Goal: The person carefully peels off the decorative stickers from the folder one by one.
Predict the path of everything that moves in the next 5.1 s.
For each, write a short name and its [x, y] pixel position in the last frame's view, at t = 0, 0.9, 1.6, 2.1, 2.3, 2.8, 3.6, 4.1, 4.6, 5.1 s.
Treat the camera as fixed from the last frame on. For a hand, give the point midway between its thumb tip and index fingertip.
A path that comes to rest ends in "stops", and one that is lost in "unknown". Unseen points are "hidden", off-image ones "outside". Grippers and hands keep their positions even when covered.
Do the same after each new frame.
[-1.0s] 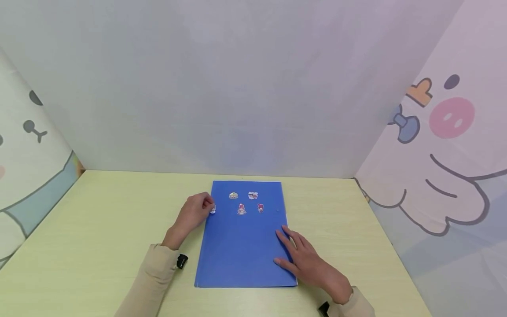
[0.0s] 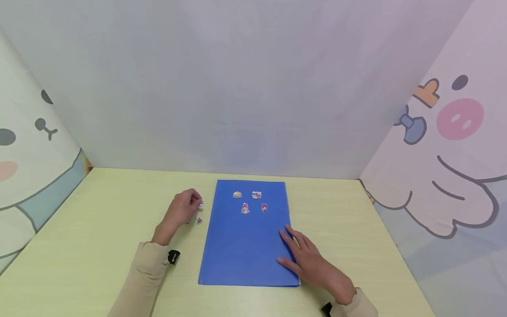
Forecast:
small purple and white cartoon sticker: [200, 206] [189, 205] [181, 205] stops
left hand: [197, 203] [185, 204] [177, 206] [175, 206] [175, 206] [182, 203] [208, 199] [219, 201] [232, 205] [241, 208]

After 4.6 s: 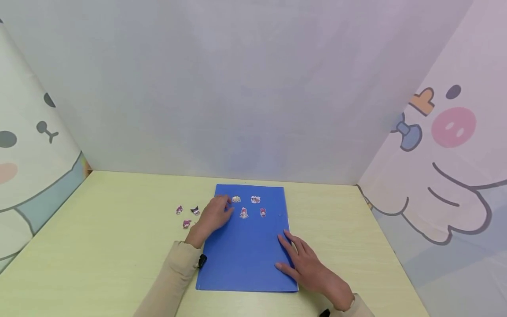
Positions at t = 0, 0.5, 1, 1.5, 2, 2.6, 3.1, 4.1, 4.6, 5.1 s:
left hand: [231, 210] [240, 213] [242, 215] stops

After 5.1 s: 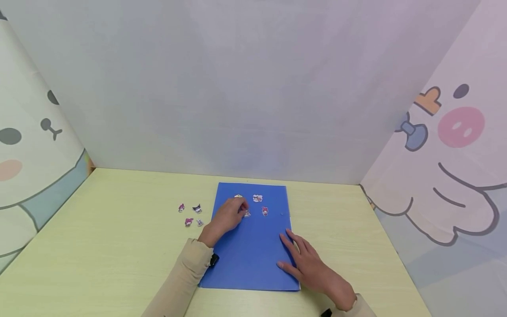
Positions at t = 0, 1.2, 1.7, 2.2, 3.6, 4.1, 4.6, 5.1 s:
tall pink and white cartoon sticker: [246, 212] [238, 217] [232, 220] [223, 221] [197, 220] [185, 221] [178, 222] [172, 220]
left hand: [245, 214] [237, 216] [232, 218] [224, 219] [194, 217] [182, 219] [175, 221] [171, 221]

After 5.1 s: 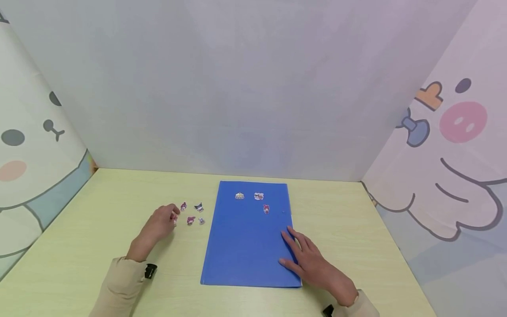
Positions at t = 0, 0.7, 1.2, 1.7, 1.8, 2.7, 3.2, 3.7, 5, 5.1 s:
left hand: [173, 220] [171, 219] [172, 220] [184, 213] [190, 211] [216, 203] [225, 203] [233, 201] [237, 196] [237, 196]

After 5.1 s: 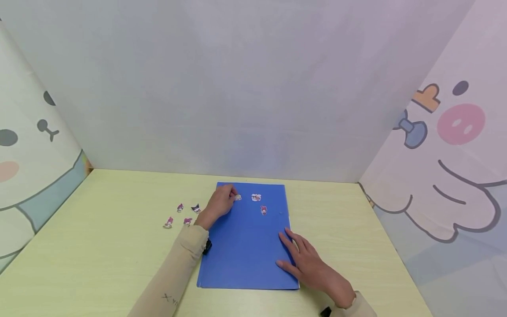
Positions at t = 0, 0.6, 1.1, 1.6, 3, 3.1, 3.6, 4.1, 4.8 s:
rounded white and yellow sticker: [238, 197] [236, 200] [234, 205] [228, 212] [206, 228] [204, 229] [198, 233] [196, 234] hidden
left hand: [234, 198] [233, 201] [232, 205] [226, 212] [200, 230] [198, 231] [191, 236] [189, 236] [198, 224]

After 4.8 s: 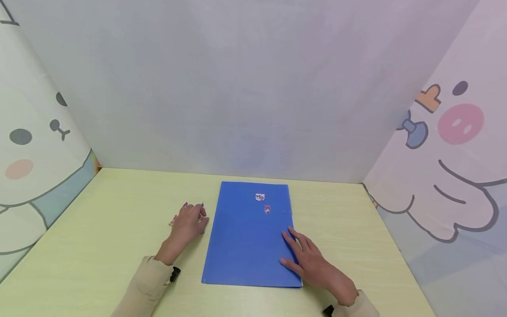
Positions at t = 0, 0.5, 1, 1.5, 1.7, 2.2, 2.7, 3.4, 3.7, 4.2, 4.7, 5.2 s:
left hand: [203, 221] [214, 214] [228, 209] [238, 206] [242, 205] [249, 202] [254, 199] [258, 198] stops

